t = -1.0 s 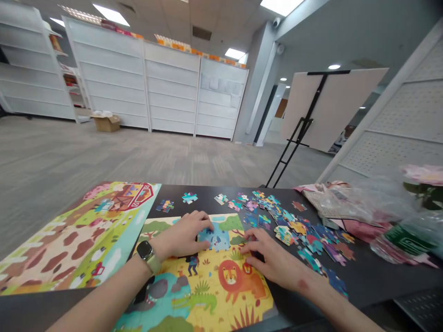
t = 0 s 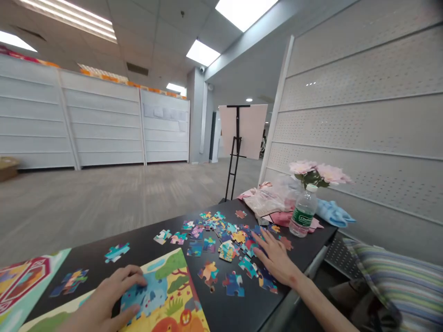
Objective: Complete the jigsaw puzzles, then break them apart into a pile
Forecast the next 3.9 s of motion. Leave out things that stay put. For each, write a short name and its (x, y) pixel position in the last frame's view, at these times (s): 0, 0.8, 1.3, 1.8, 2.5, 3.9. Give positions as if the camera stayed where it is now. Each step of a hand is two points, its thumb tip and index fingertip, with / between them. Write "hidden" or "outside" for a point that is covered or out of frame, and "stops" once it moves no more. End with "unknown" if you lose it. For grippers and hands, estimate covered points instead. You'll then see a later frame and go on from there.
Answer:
pile of loose puzzle pieces: (232, 247) (231, 247) (230, 246) (227, 241) stops
right hand: (254, 249)/(252, 235) (263, 237)/(260, 234) (256, 243)/(254, 242) (215, 213)/(214, 214) (204, 204)/(203, 209) outside

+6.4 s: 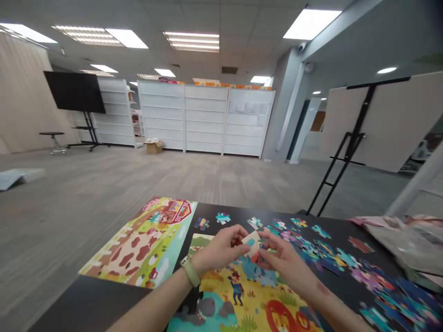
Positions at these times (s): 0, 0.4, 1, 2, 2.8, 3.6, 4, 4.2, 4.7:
cream puzzle piece with blue cloud: (251, 243) (231, 236) (233, 242) (229, 246) stops
pile of loose puzzle pieces: (339, 263) (339, 263) (339, 263) (339, 263) (339, 263) (363, 289) (348, 280) (355, 283) (383, 303)
left hand: (251, 250)/(249, 245) (229, 237)/(231, 234) (229, 242)/(232, 241) (234, 259)/(232, 252) (235, 257)/(236, 251) (238, 256)/(238, 252) (236, 255)/(240, 252) (237, 256)/(238, 252) (310, 273)/(308, 252)
right hand: (258, 249)/(253, 236) (259, 237)/(254, 234) (256, 247)/(249, 245) (254, 265)/(245, 256) (263, 274)/(255, 259) (407, 321)/(396, 306) outside/(375, 290) (392, 326)/(382, 297) outside/(435, 299)

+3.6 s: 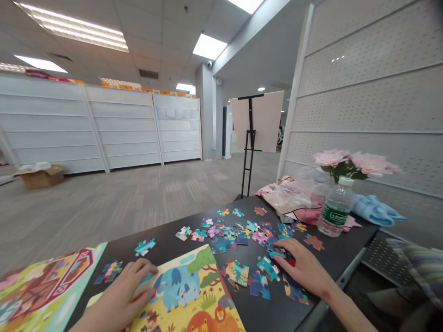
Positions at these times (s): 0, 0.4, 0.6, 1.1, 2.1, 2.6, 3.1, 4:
left hand: (156, 285)/(159, 278) (152, 286)/(160, 277) (154, 286)/(160, 278) (225, 257)/(225, 237) (258, 298)/(260, 270) (255, 284)/(256, 263) (257, 263)/(256, 250) (237, 288)/(241, 263)
right hand: (277, 254)/(274, 246) (272, 271)/(266, 241) (272, 263)/(269, 244) (290, 245)/(286, 230) (281, 291)/(267, 267) (278, 302)/(266, 277) (287, 259)/(281, 239) (273, 256)/(264, 253)

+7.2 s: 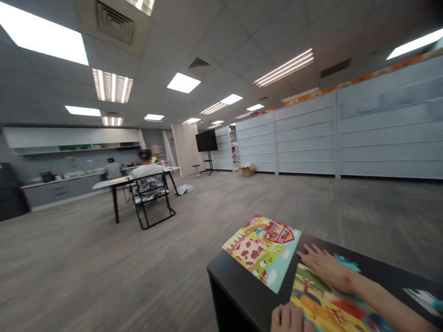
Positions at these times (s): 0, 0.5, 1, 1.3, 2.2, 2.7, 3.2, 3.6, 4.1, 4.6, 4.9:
safari animal jigsaw puzzle: (332, 312) outside outside outside (357, 291) (326, 263) (339, 292) (329, 295) (318, 295) (323, 284) (323, 284)
cream puzzle piece with blue cloud: (353, 297) (353, 297) (353, 297) (379, 298) hidden hidden hidden hidden hidden hidden hidden
turquoise puzzle piece: (346, 263) (412, 282) outside hidden hidden hidden hidden hidden hidden hidden hidden
left hand: (309, 331)/outside outside outside/(316, 327) outside/(327, 310) (315, 271)/(304, 257) (318, 281)/(305, 262) (317, 282)/(306, 265) (319, 287)/(307, 266) (312, 289)/(307, 279) outside outside
right hand: (300, 261)/(295, 256) (382, 302)/(364, 280) outside outside unknown

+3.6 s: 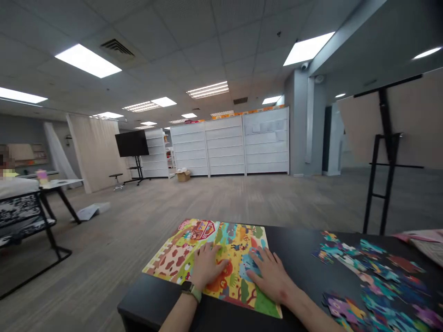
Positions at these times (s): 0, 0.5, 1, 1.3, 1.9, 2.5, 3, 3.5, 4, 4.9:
pile of loose puzzle pieces: (374, 281) (374, 281) outside outside outside (441, 320) (442, 327) (423, 308) (405, 306) (414, 312)
left hand: (227, 261)/(222, 248) (223, 265)/(221, 258) (246, 321)/(240, 289) (246, 319)/(243, 284) outside/(363, 303) outside/(388, 315) outside/(394, 322) (413, 310)/(386, 278) (369, 254)/(354, 246) outside/(365, 300)
right hand: (249, 270)/(250, 253) (251, 269)/(248, 251) outside/(357, 324) outside/(339, 313) (430, 329)/(405, 307) outside outside outside/(421, 316) outside (431, 320)/(406, 305)

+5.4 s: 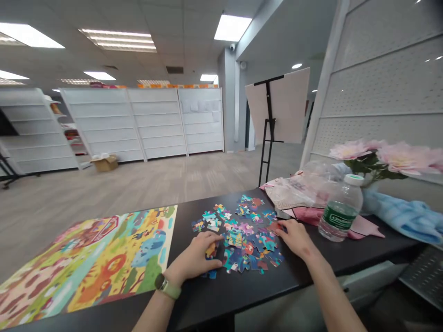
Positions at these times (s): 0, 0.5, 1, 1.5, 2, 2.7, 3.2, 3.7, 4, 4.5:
reddish-brown puzzle piece: (276, 227) (279, 228) (214, 274) (211, 276) (192, 256) (185, 253) (181, 252) (179, 246) stops
orange and teal puzzle piece: (211, 250) (208, 254) (205, 258) (204, 263) (207, 251) (204, 252) (206, 251) (196, 258) stops
left hand: (222, 266)/(226, 241) (219, 253)/(223, 246) (199, 296)/(209, 273) (205, 290)/(207, 250) (195, 249)/(196, 246) (190, 252)/(191, 244) (189, 262)/(188, 238) (190, 251)/(186, 240) (192, 253)/(188, 243) (193, 253)/(185, 236)
right hand: (277, 230)/(277, 225) (283, 229)/(285, 227) (223, 264)/(219, 261) (221, 256)/(218, 254) (217, 271)/(209, 263) (217, 254)/(212, 245) (213, 248)/(213, 238) (203, 259)/(214, 259) stops

